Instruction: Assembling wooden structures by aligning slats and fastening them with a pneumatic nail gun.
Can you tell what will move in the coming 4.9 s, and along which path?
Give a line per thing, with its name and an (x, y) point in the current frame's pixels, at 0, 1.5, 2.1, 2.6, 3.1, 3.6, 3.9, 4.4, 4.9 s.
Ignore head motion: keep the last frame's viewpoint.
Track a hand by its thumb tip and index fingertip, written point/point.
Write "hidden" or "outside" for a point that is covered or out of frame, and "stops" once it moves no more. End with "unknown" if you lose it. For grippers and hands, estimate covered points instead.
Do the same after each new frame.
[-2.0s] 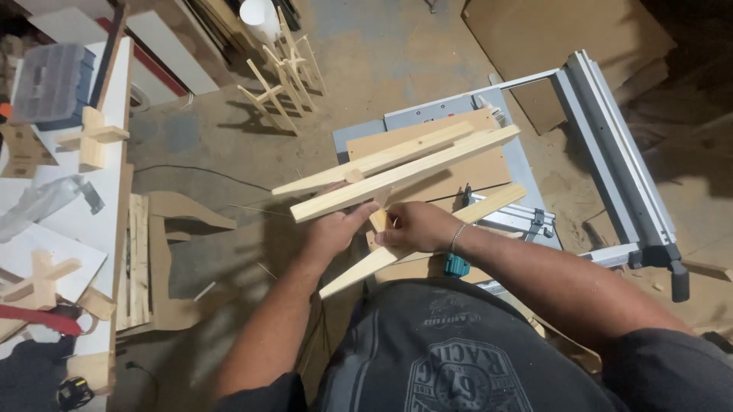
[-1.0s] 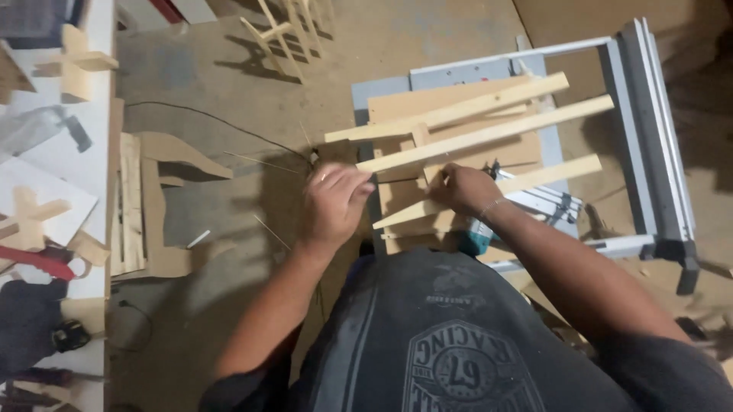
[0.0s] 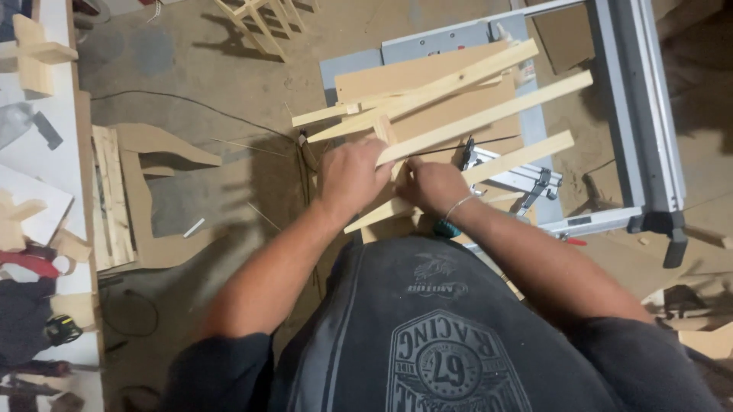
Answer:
wooden stand frame with tapered legs: (452, 128) (440, 112) (443, 131) (446, 128) (443, 129) (437, 132) (435, 133) (423, 131) (403, 140)
teal pneumatic nail gun: (493, 189) (493, 189) (493, 189) (483, 196) (515, 207) (624, 239) (662, 232) (576, 165) (462, 154)
left hand: (391, 166)/(385, 154) (392, 166)/(386, 156) (392, 167)/(383, 159) (394, 167)/(386, 157) (393, 167)/(387, 158) (393, 164)/(386, 160) (393, 165)/(388, 157) (384, 146)/(388, 161) (385, 155)/(385, 164)
right hand: (398, 188)/(413, 175) (422, 146)/(417, 146) (461, 176)/(458, 165) (461, 232)/(480, 193) (501, 240)/(512, 203) (598, 253)/(620, 252) (646, 242)/(647, 256) (548, 189)/(546, 211) (444, 172)/(455, 200)

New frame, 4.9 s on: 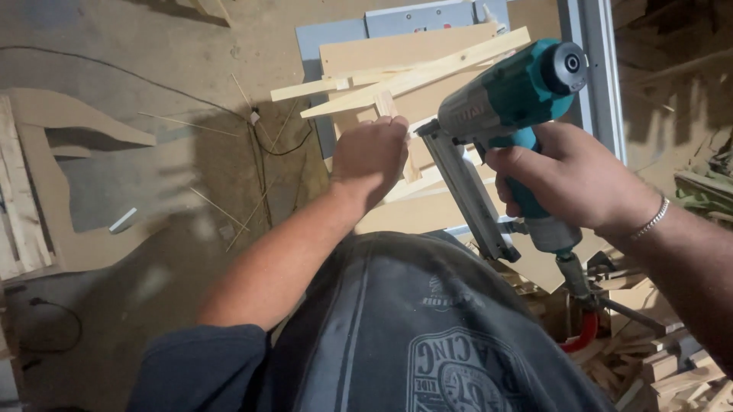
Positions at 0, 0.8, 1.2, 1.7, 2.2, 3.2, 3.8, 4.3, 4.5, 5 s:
wooden stand frame with tapered legs: (418, 120) (414, 120) (413, 120) (415, 123) (436, 121) (468, 134) (468, 133) (454, 97) (446, 104) (404, 113)
teal pneumatic nail gun: (510, 137) (470, 134) (475, 132) (473, 128) (592, 144) (621, 229) (628, 211) (630, 204) (630, 196) (461, 147)
left hand: (398, 137)/(396, 147) (395, 138)/(394, 152) (393, 143)/(391, 154) (390, 143)/(391, 152) (386, 136)/(394, 147) (409, 168)/(403, 157) (416, 169)/(411, 159) (409, 150)/(413, 126) (410, 151)/(412, 122) (380, 152)/(391, 133)
right hand: (495, 156)/(501, 187) (484, 151)/(492, 183) (493, 146)/(501, 184) (489, 145)/(497, 177) (569, 160)/(565, 193) (565, 255)/(583, 275) (571, 233)/(603, 255) (577, 234)/(578, 236) (576, 228)/(572, 222) (486, 189)/(494, 190)

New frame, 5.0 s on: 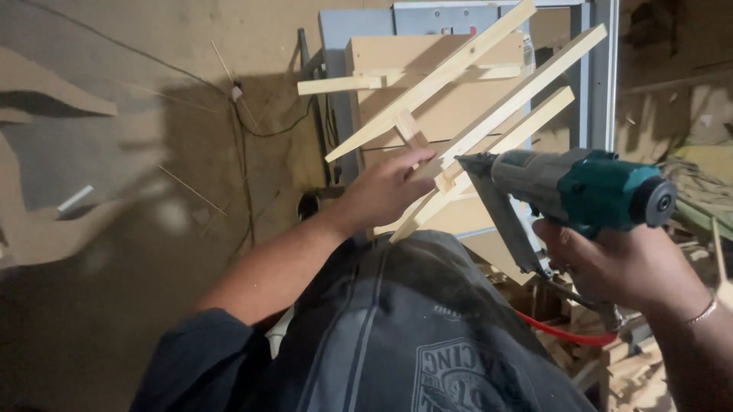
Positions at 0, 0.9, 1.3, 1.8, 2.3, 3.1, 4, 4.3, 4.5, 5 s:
wooden stand frame with tapered legs: (458, 137) (435, 143) (446, 150) (447, 152) (444, 156) (472, 144) (475, 110) (470, 104) (468, 103) (476, 117)
teal pneumatic nail gun: (567, 206) (528, 187) (546, 181) (539, 202) (521, 207) (520, 220) (511, 194) stops
left hand: (436, 178)/(434, 152) (427, 187)/(429, 157) (427, 186)/(432, 156) (428, 184)/(434, 152) (425, 185)/(433, 153) (427, 181)/(434, 151) (420, 179)/(414, 145) (418, 176)/(414, 144) (418, 175)/(415, 145) (428, 181)/(426, 151)
right hand: (544, 225)/(543, 223) (502, 213)/(524, 250) (518, 217)/(540, 256) (511, 228)/(521, 243) (504, 233)/(519, 255) (504, 243)/(516, 201) (475, 219)/(492, 189) (464, 195)/(486, 144) (453, 192)/(481, 141) (450, 191)/(484, 152)

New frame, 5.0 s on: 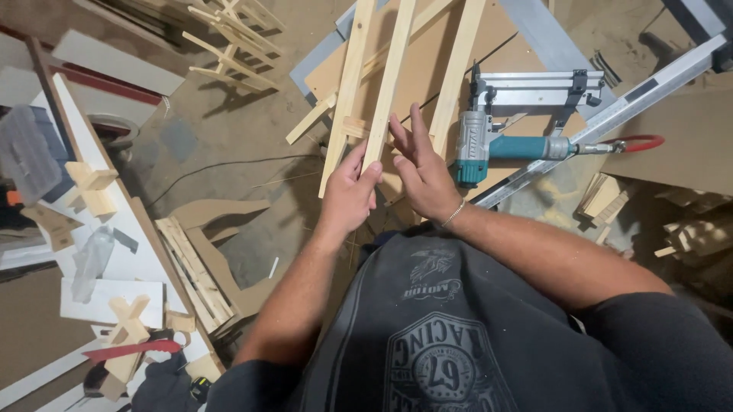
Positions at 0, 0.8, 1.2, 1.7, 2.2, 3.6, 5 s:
wooden stand frame with tapered legs: (389, 82) (380, 100) (376, 111) (371, 113) (373, 110) (398, 65) (354, 114)
left hand: (374, 163)/(370, 137) (374, 163)/(367, 137) (375, 160)/(367, 134) (371, 163)/(364, 137) (372, 160)/(366, 135) (384, 209)/(371, 194) (334, 158)/(345, 128)
right hand: (401, 160)/(413, 107) (442, 139)/(433, 120) (444, 161)/(436, 152) (460, 159)/(445, 157) (447, 164)/(440, 157) (419, 117)/(422, 117) (385, 212)/(358, 184)

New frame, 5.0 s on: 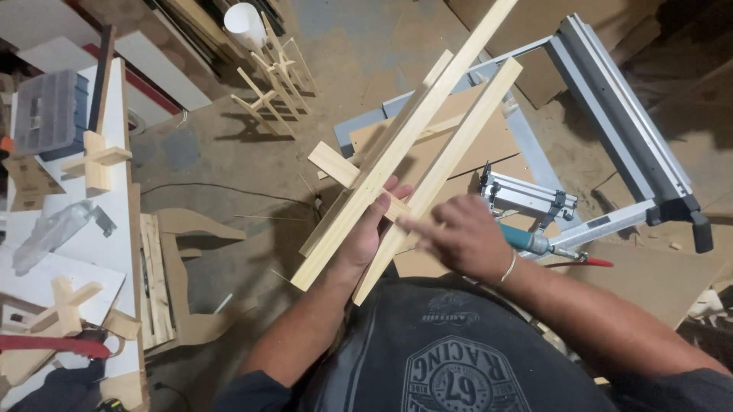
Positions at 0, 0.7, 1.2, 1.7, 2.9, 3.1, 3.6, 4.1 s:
wooden stand frame with tapered legs: (407, 166) (394, 164) (388, 151) (413, 152) (438, 162) (440, 162) stops
notched wooden slat: (435, 129) (435, 129) (435, 129) hidden (414, 142) (404, 143) (346, 154) (323, 120)
left hand: (384, 192)/(391, 176) (381, 187)/(392, 180) (369, 199)/(360, 193) (373, 202)/(370, 187) (348, 168)/(348, 172) (333, 167)/(332, 167) (262, 189)/(259, 177) (258, 177)/(256, 167)
right hand: (416, 245)/(401, 217) (409, 269)/(412, 254) (487, 169)/(497, 164) (414, 167)/(412, 141) (407, 184)/(416, 172) (410, 180)/(416, 166) (413, 183)/(412, 156) (406, 187)/(402, 157)

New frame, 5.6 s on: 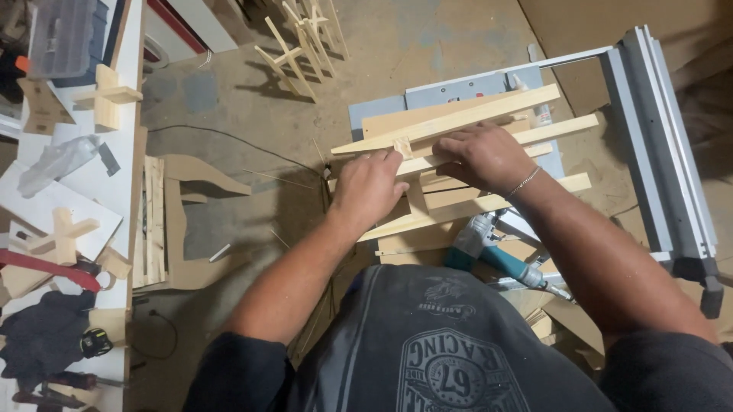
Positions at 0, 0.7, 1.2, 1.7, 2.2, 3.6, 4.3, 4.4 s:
wooden stand frame with tapered legs: (458, 172) (458, 172) (458, 172) (458, 172) (458, 172) (446, 153) (455, 157) (455, 157)
teal pneumatic nail gun: (490, 246) (490, 246) (490, 246) (490, 246) (490, 246) (490, 246) (500, 230) (504, 231)
notched wooden slat: (475, 149) (484, 142) (485, 142) (482, 142) (482, 143) (479, 134) (487, 139) (486, 138)
right hand: (436, 171)/(439, 152) (437, 169)/(437, 149) (436, 170)/(439, 151) (421, 178)/(423, 156) (425, 175)/(418, 155) (553, 182)/(558, 201) (477, 263)/(507, 214) (481, 266)/(507, 215)

